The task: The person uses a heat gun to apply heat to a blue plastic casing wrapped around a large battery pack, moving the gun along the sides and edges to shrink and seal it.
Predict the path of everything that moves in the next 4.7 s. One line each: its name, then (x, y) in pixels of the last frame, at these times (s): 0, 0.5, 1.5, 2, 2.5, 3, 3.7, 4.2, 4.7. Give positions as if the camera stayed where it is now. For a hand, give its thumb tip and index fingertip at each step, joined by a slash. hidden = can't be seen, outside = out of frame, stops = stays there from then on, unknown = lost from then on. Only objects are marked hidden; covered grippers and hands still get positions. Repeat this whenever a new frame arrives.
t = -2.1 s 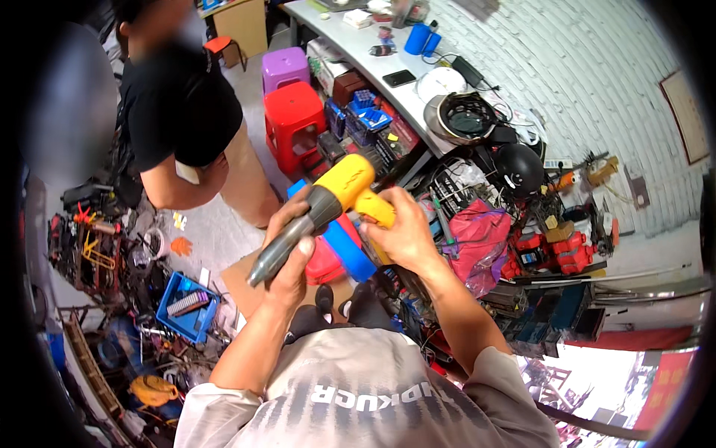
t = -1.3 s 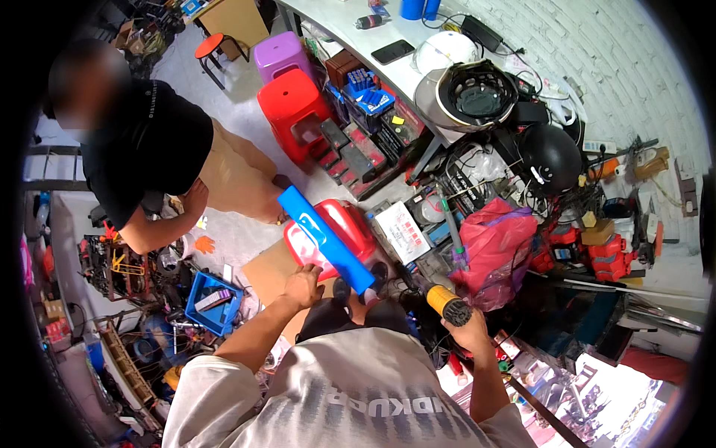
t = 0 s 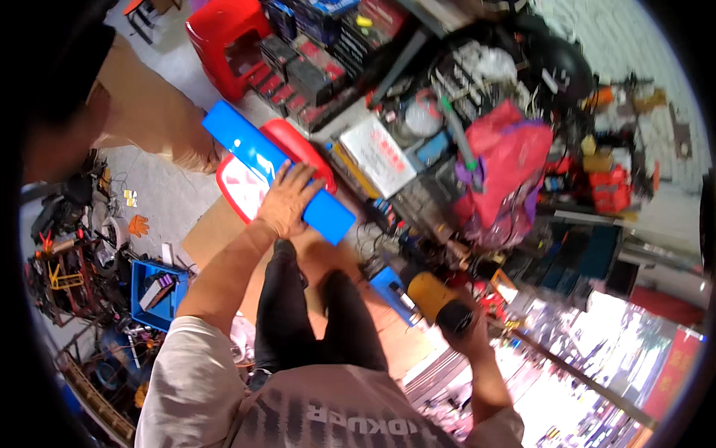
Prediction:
yellow heat gun: (428, 293) (405, 271) (425, 287) (403, 274) (409, 262) (402, 270) (415, 297) (408, 296) (407, 297)
battery pack in blue shrink wrap: (276, 170) (299, 184) (292, 184) (298, 195) (304, 212) (310, 226) stops
left hand: (307, 217)/(323, 180) (308, 218)/(323, 173) (290, 220)/(317, 223) (291, 199)/(324, 186) (292, 199)/(324, 188) (314, 228)/(335, 234) (404, 315)/(417, 311) (399, 313)/(414, 309) (398, 312)/(412, 307)
right hand: (438, 322)/(448, 294) (413, 296)/(426, 276) (424, 308)/(435, 300) (402, 293)/(409, 284) (411, 280)/(413, 269) (412, 290)/(417, 281) (411, 298)/(419, 289) (407, 297)/(416, 287) (407, 294)/(414, 284)

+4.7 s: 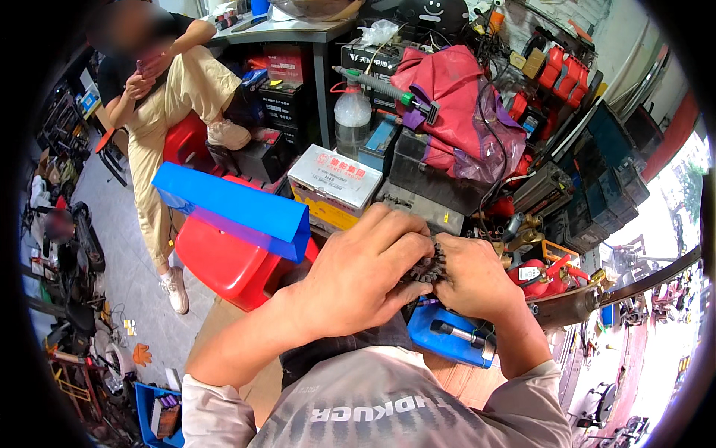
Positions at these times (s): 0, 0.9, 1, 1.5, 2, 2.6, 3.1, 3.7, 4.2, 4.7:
yellow heat gun: (426, 265) (472, 200) (484, 195) (458, 226) (398, 229) (392, 233) (392, 232) (396, 230) (405, 214) (404, 212)
left hand: (419, 288)/(430, 250) (291, 246)/(304, 244) (285, 244)/(300, 244) (286, 268)/(303, 273) (249, 236)/(283, 224) (250, 237)/(283, 225) (250, 238)/(284, 226) (249, 241)/(286, 230) (257, 249)/(291, 244) (282, 257)/(296, 248)
right hand: (432, 278)/(433, 257) (497, 208)/(471, 223) (506, 204)/(476, 216) (475, 243)/(470, 236) (417, 259)/(416, 241) (411, 265)/(410, 243) (411, 265)/(411, 242) (414, 261)/(413, 239) (424, 225)/(414, 235) (424, 218)/(414, 242)

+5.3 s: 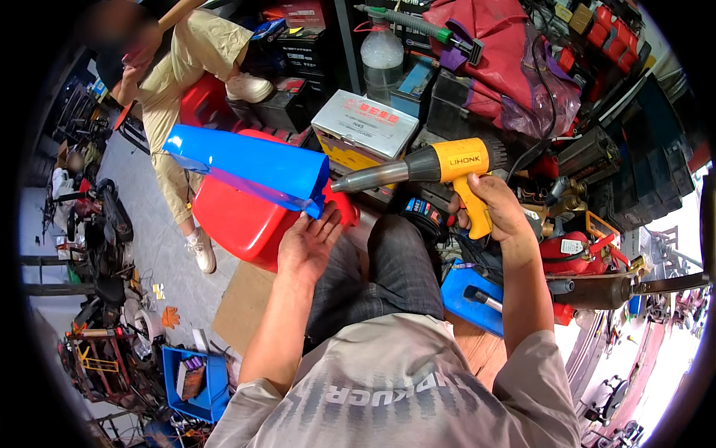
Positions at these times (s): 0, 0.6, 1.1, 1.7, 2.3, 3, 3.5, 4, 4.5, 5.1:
yellow heat gun: (450, 162) (447, 165) (447, 168) (455, 143) (430, 72) (435, 69) (435, 92) (441, 118) (442, 119) (436, 156)
left hand: (303, 212)/(321, 203) (304, 211)/(323, 202) (306, 210)/(325, 204) (312, 220)/(322, 218) (288, 149)/(285, 136) (277, 153)/(280, 135) (269, 146)/(278, 138) (262, 143)/(275, 141) stops
right hand: (473, 170)/(458, 199) (469, 174)/(453, 198) (469, 179)/(451, 197) (485, 167)/(471, 163) (475, 89)/(463, 82) (466, 68)/(462, 99) (459, 94)/(455, 120) (464, 123)/(454, 148) (463, 126)/(452, 150) (456, 164)/(442, 183)

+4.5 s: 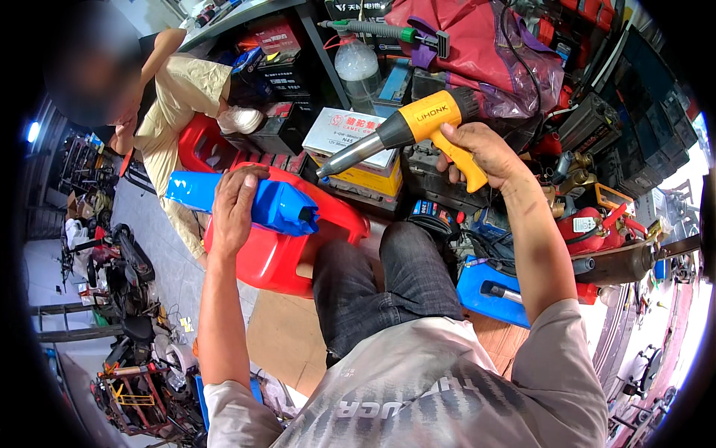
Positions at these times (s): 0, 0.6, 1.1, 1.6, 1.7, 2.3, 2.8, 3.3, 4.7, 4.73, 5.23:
yellow heat gun: (422, 121) (425, 159) (426, 169) (425, 191) (426, 196) (431, 234) (450, 220) (463, 180) (449, 172) (448, 175) (433, 183)
left hand: (253, 176)/(264, 176) (258, 177)/(262, 172) (260, 175)/(262, 171) (263, 175)/(262, 170) (258, 175)/(257, 170) (229, 164)/(227, 159) (232, 161)/(227, 159) (232, 160)/(227, 159) (230, 162)/(226, 161) stops
right hand: (444, 124)/(439, 151) (446, 164)/(437, 184) (445, 178)/(436, 196) (442, 202)/(435, 217) (442, 210)/(436, 223) (447, 261)/(445, 241) (464, 260)/(469, 222) (480, 221)/(487, 180) (466, 193)/(457, 193) (465, 194)/(455, 195) (450, 203)/(439, 208)

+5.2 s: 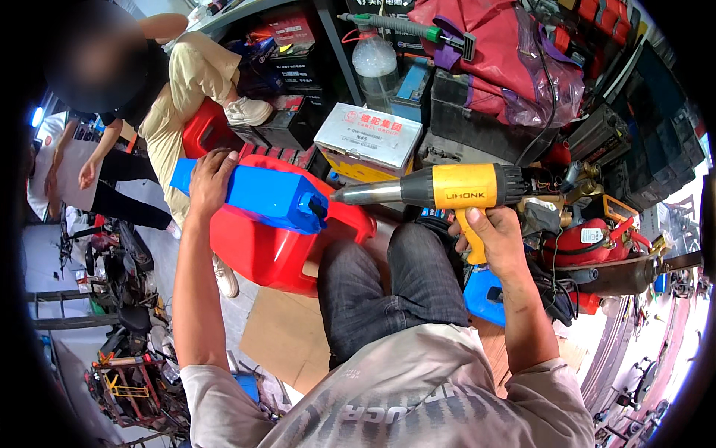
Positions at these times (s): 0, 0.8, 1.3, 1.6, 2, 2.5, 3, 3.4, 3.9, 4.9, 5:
yellow heat gun: (452, 187) (455, 200) (460, 210) (452, 215) (445, 215) (444, 226) (456, 221) (459, 195) (447, 196) (429, 221) (451, 216)
left hand: (233, 155)/(231, 152) (234, 153)/(231, 152) (234, 153)/(231, 152) (235, 153)/(230, 152) (235, 153)/(230, 152) (234, 153)/(232, 150) (235, 153)/(232, 151) (235, 153)/(230, 149) (201, 161)/(175, 176) (222, 161)/(180, 188) (224, 159)/(179, 188)
right hand: (469, 208)/(456, 213) (474, 226)/(459, 223) (475, 239)/(468, 217) (466, 240)/(462, 223) (456, 240)/(452, 233) (455, 253)/(454, 231) (474, 246)/(471, 225) (470, 229)/(466, 209) (463, 226)/(458, 215) (446, 247)/(446, 228) (455, 246)/(454, 227)

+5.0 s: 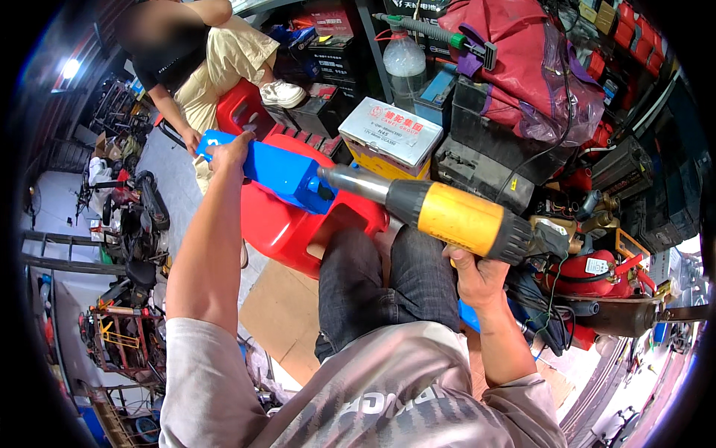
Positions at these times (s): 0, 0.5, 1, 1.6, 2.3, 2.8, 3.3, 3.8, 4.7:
yellow heat gun: (447, 215) (452, 218) (426, 242) (425, 272) (514, 218) (506, 204) (530, 147) outside (473, 212)
battery pack in blue shrink wrap: (270, 169) (270, 170) (259, 192) (263, 204) (189, 162) (193, 150) (199, 148) (166, 159) (206, 153)
left hand: (250, 135)/(204, 155) (247, 135)/(213, 161) (228, 159)/(226, 173) (227, 186)/(234, 192) (167, 176)/(169, 161) (198, 182)/(175, 161) (201, 185)/(182, 159) (132, 152)/(137, 125) (217, 182)/(196, 159)
right hand: (447, 245)/(449, 227) (449, 247)/(453, 229) (437, 266)/(437, 247) (437, 291)/(444, 258) (519, 247)/(503, 231) (509, 237)/(500, 213) (541, 199)/(526, 157) (650, 75)/(627, 21) (486, 231)/(478, 231)

